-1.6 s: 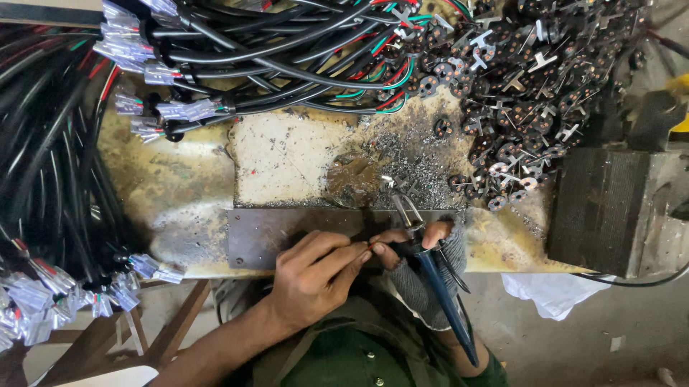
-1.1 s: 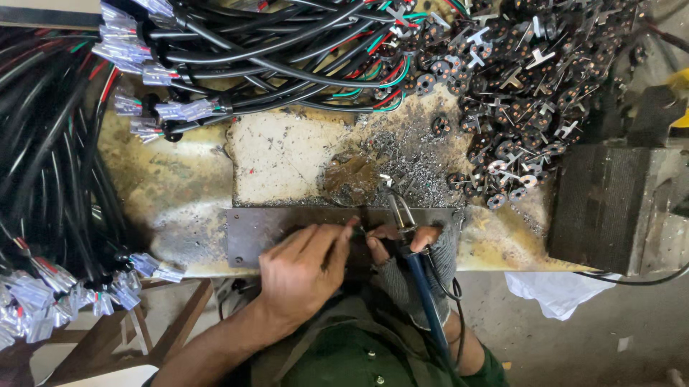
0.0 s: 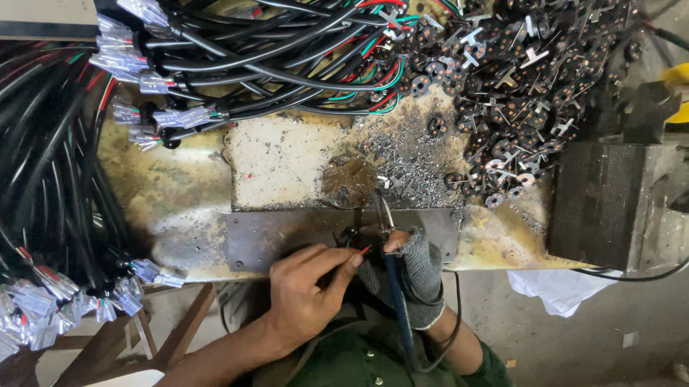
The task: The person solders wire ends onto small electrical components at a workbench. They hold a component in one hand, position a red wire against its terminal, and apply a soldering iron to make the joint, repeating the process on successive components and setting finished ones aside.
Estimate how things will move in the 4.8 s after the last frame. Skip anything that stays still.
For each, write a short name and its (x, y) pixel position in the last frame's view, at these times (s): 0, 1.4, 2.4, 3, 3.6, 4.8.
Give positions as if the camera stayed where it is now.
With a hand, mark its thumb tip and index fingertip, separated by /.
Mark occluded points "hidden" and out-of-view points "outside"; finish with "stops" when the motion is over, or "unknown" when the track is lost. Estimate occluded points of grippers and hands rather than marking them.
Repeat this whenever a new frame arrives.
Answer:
blue-handled soldering iron: (395, 277) (406, 324) (418, 316) (416, 317) (436, 274) (390, 303)
black cable with red and green wires: (355, 255) (339, 246) stops
small round black switch component: (437, 126) (437, 126) (437, 126) (437, 126) (437, 126) (416, 223)
left hand: (358, 254)/(353, 248) (356, 245)/(342, 247) (355, 248)/(340, 247) (354, 244)/(341, 246) (349, 242)/(336, 244) (351, 248)/(338, 248)
right hand: (410, 240)/(392, 248) (389, 284)/(390, 287) (399, 281)/(394, 294) (384, 291)/(393, 285) (393, 268)/(412, 241) (394, 266)/(378, 245)

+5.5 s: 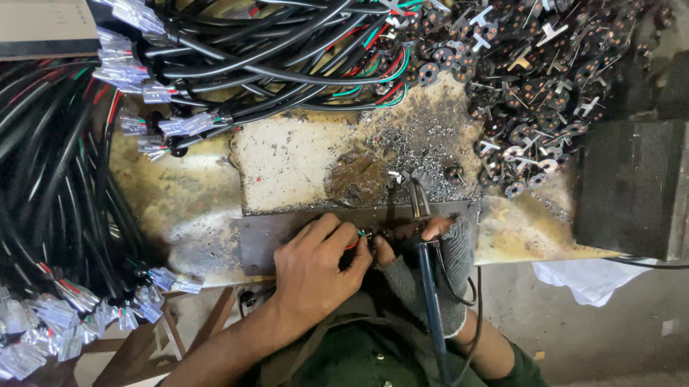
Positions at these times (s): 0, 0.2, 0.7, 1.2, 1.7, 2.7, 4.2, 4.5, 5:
blue-handled soldering iron: (428, 279) (426, 278) (421, 281) (412, 281) (415, 276) (446, 273) (438, 280) (436, 286) (434, 293)
black cable with red and green wires: (353, 243) (355, 243) (309, 277) hidden hidden hidden hidden hidden hidden
black cable with red and green wires: hidden hidden hidden hidden hidden (372, 261) (361, 247) (327, 214) (355, 253)
small round black switch component: (388, 233) (382, 232) (379, 232) (372, 230) (372, 231) (366, 237) stops
left hand: (362, 243)/(349, 245) (363, 243)/(351, 242) (315, 284)/(298, 269) (91, 211)/(17, 177) unknown
right hand: (384, 245)/(420, 235) (379, 240)/(411, 230) (373, 239)/(404, 232) (370, 240)/(402, 235) (371, 241)/(407, 233) (391, 252)/(432, 235) (387, 252)/(423, 241) (388, 256)/(420, 248) (397, 269)/(429, 246)

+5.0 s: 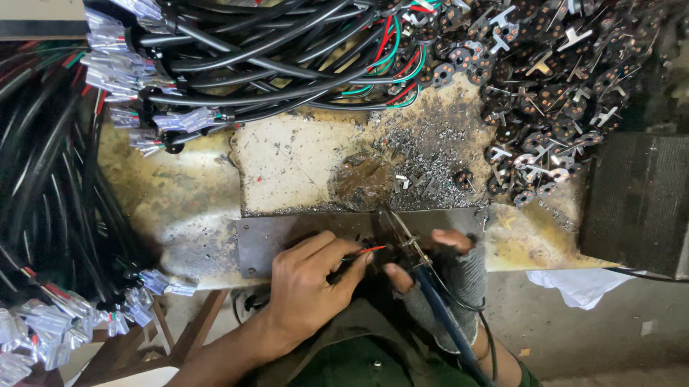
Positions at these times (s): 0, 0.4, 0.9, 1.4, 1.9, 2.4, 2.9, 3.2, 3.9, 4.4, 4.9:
blue-handled soldering iron: (433, 296) (426, 323) (426, 333) (435, 332) (447, 327) (447, 327) (439, 312) (415, 278) (433, 279) (440, 281) (440, 282)
black cable with red and green wires: (355, 254) (358, 247) (359, 247) (359, 245) (362, 244) (362, 245) (362, 242) (363, 236) (351, 246) (370, 250) (366, 246)
left hand: (366, 257)/(358, 247) (367, 252)/(356, 245) (368, 253)/(356, 249) (369, 250)/(356, 246) (372, 250)/(358, 246) (373, 253)/(359, 249) (371, 250)/(357, 246) (364, 258)/(353, 239) (367, 250)/(358, 237) (368, 255)/(365, 246) (357, 246)/(353, 241)
right hand: (396, 269)/(430, 248) (406, 282)/(412, 284) (407, 283)/(416, 293) (420, 289)/(426, 291) (420, 284)/(421, 301) (422, 289)/(422, 309) (406, 284)/(431, 268) (427, 243)/(405, 248) (379, 251)/(387, 249) (379, 241)/(398, 237) (380, 247)/(401, 240)

